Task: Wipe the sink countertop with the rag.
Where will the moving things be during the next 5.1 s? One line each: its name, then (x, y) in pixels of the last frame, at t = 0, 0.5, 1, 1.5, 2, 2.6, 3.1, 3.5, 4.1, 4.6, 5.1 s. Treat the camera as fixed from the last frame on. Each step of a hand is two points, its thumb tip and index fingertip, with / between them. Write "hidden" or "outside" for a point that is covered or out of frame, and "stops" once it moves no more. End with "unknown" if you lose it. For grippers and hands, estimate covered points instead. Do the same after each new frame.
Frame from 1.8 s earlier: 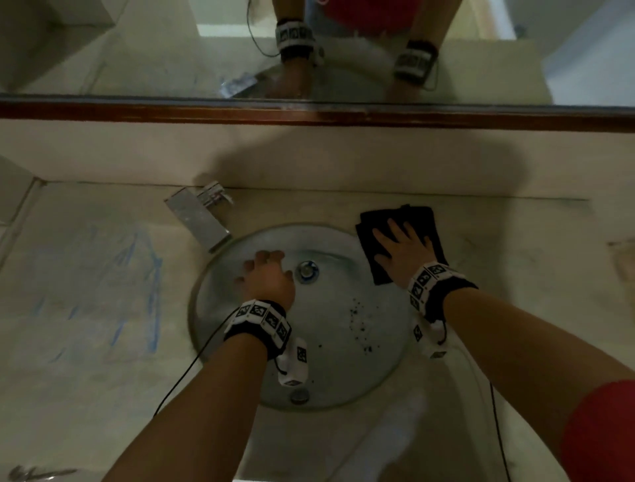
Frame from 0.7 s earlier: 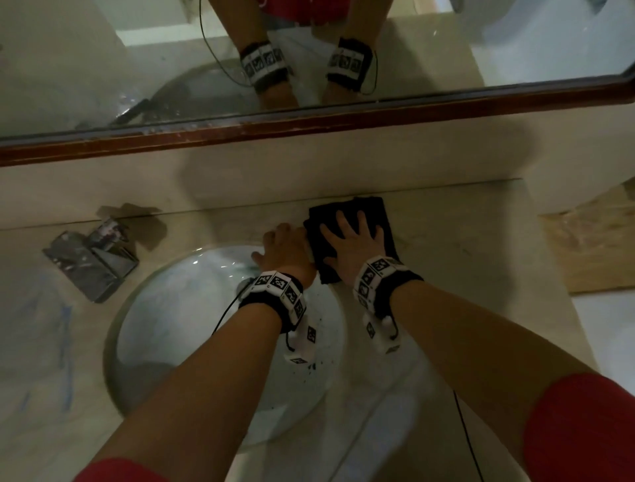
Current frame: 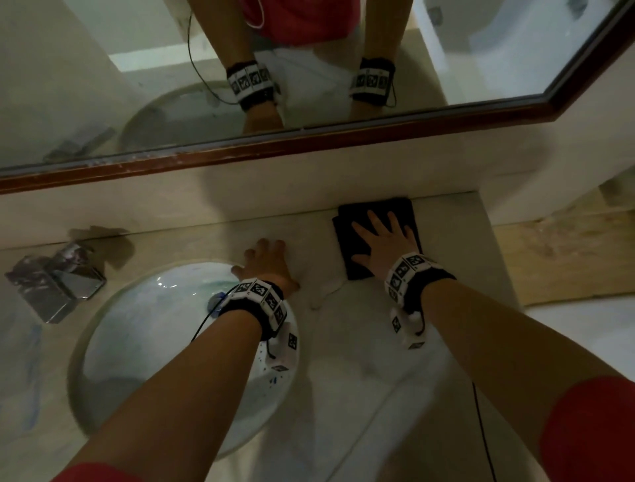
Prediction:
black folded rag: (377, 238) (452, 226) (471, 252) (438, 294) (354, 299) (343, 371) (462, 370) (501, 390) (532, 432) outside (355, 475)
left hand: (299, 288)/(283, 245) (299, 286)/(286, 245) (299, 286)/(286, 249) (300, 322)/(295, 293) (300, 358)/(297, 324) (295, 396)/(297, 392) (317, 413)/(298, 387) (319, 411)/(296, 386) (320, 432)/(298, 407) (305, 461)/(290, 426) outside/(238, 471)
right hand: (352, 256)/(353, 222) (423, 240)/(426, 208) (441, 268)/(447, 234) (404, 308)/(410, 272) (322, 317)/(326, 280) (311, 397)/(308, 353) (429, 390)/(427, 345) (460, 405)/(462, 358) (501, 455)/(499, 402) outside/(498, 455) outside/(319, 444)

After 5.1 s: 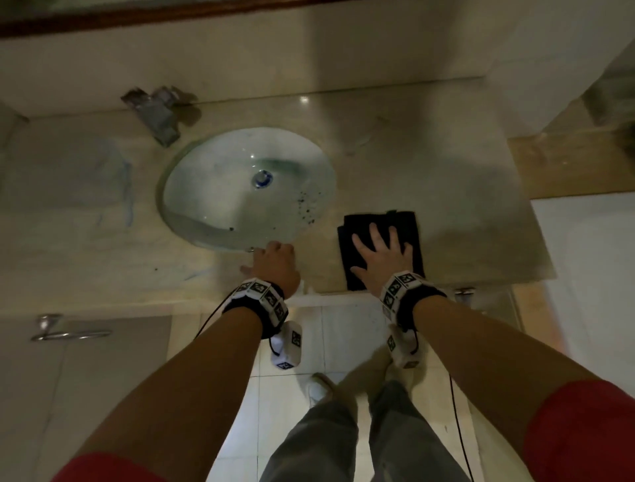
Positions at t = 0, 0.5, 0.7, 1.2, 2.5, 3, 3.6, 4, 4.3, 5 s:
black folded rag: (381, 249) (313, 258) (314, 258) (315, 256) (191, 277) (166, 274) (200, 264) (205, 274) (162, 271) (250, 267)
left hand: (296, 268)/(292, 252) (275, 273)/(277, 255) (302, 269)/(305, 250) (344, 276)/(333, 244) (210, 292)/(208, 266) (188, 287)/(185, 262) (218, 277)/(218, 253) (216, 292)/(222, 268) (176, 286)/(178, 264) (256, 286)/(267, 261)
right hand: (351, 266)/(354, 233) (294, 280)/(290, 246) (337, 266)/(333, 232) (378, 258)/(374, 230) (277, 288)/(303, 248) (276, 290)/(304, 244) (274, 292)/(302, 239) (275, 292)/(302, 240) (273, 291)/(302, 241) (285, 289)/(301, 239)

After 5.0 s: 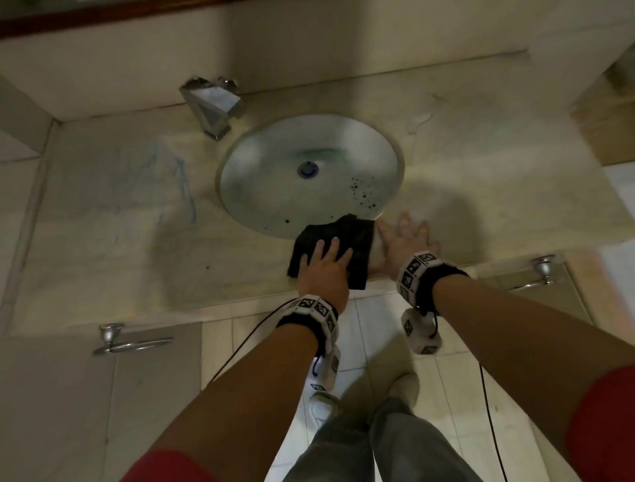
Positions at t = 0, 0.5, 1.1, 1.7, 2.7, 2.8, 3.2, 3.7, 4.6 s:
black folded rag: (332, 251) (246, 267) (329, 254) (275, 266) (145, 282) (145, 282) (185, 272) (134, 281) (157, 277)
left hand: (343, 271)/(348, 244) (264, 281)/(260, 258) (344, 278)/(346, 247) (296, 279)/(287, 256) (165, 296)/(156, 267) (164, 296)/(155, 267) (204, 285)/(198, 259) (152, 292)/(144, 270) (178, 287)/(168, 264)
right hand: (370, 272)/(379, 220) (362, 274)/(381, 220) (373, 271)/(376, 223) (363, 273)/(376, 223) (247, 288)/(261, 237) stops

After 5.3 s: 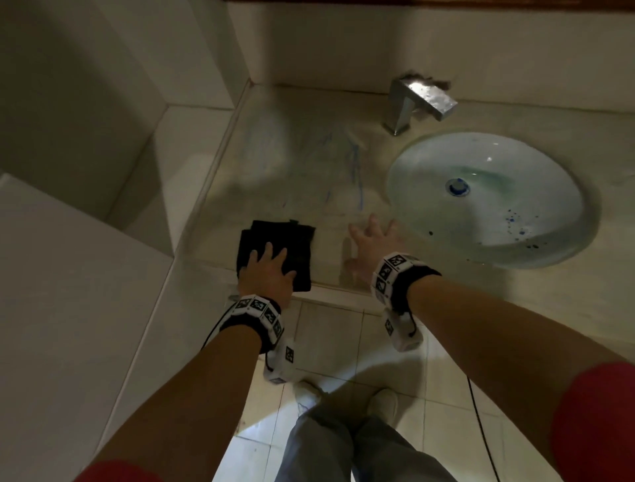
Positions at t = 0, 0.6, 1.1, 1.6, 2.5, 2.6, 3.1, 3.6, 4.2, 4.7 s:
black folded rag: (276, 255) (249, 223) (237, 233) (225, 221) (252, 232) (265, 240) (280, 198) (283, 229) (295, 231) (345, 247)
left hand: (293, 269)/(283, 245) (267, 235)/(260, 213) (251, 247)/(246, 225) (241, 235)/(235, 214) (267, 248)/(265, 226) (279, 260)/(278, 236) (295, 215)/(292, 191) (294, 245)/(293, 222) (308, 248)/(308, 226) (338, 239)/(343, 243)
right hand: (345, 261)/(351, 223) (339, 261)/(352, 220) (326, 253)/(347, 211) (326, 256)/(346, 210) (325, 257)/(346, 211) (326, 256)/(346, 211) (327, 257)/(347, 211) (326, 255)/(347, 210) (335, 254)/(350, 219) (359, 250)/(353, 230)

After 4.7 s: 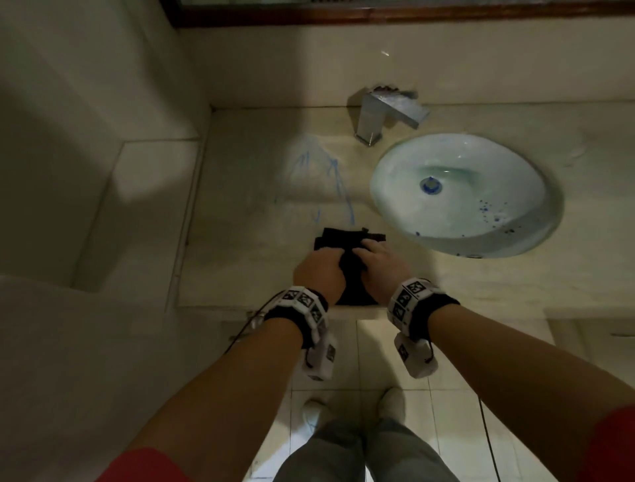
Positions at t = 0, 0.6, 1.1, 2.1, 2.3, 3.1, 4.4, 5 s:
black folded rag: (349, 265) (363, 254) (349, 211) (357, 245) (358, 244) (320, 214) (308, 219) (303, 224)
left hand: (343, 259)/(346, 261) (267, 270)/(257, 247) (268, 271)/(256, 247) (256, 287)/(235, 263) (256, 286)/(235, 262) (257, 285)/(236, 260) (241, 277)/(222, 259) (245, 277)/(211, 257)
right hand: (364, 267)/(353, 247) (338, 276)/(338, 239) (329, 232)/(327, 199) (338, 269)/(333, 232) (337, 270)/(332, 235) (311, 244)/(294, 219) (303, 250)/(284, 225) (304, 257)/(281, 232)

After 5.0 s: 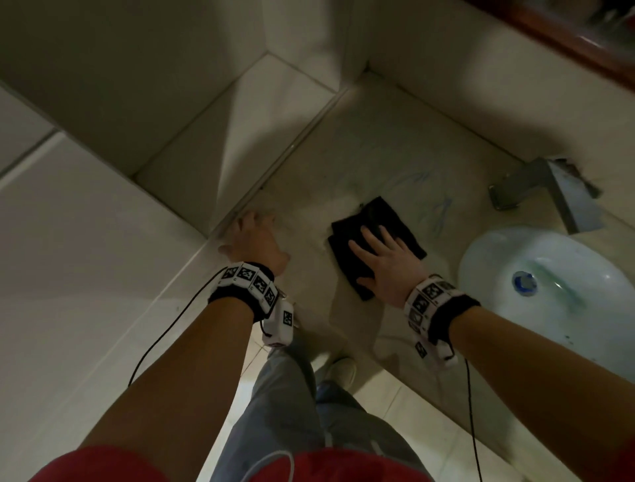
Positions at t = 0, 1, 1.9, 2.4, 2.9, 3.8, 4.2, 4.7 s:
black folded rag: (376, 246) (343, 219) (318, 176) (346, 190) (395, 248) (444, 248) (451, 218) (448, 235)
left hand: (290, 256)/(273, 216) (290, 255)/(274, 217) (287, 254)/(276, 215) (288, 255)/(273, 216) (310, 247)/(305, 220) (335, 238)/(333, 216) stops
right hand: (355, 277)/(350, 238) (325, 249)/(317, 213) (298, 203)/(293, 173) (322, 214)/(320, 183) (369, 271)/(369, 236) (414, 262)/(422, 232) (426, 228)/(431, 201) (423, 247)/(429, 219)

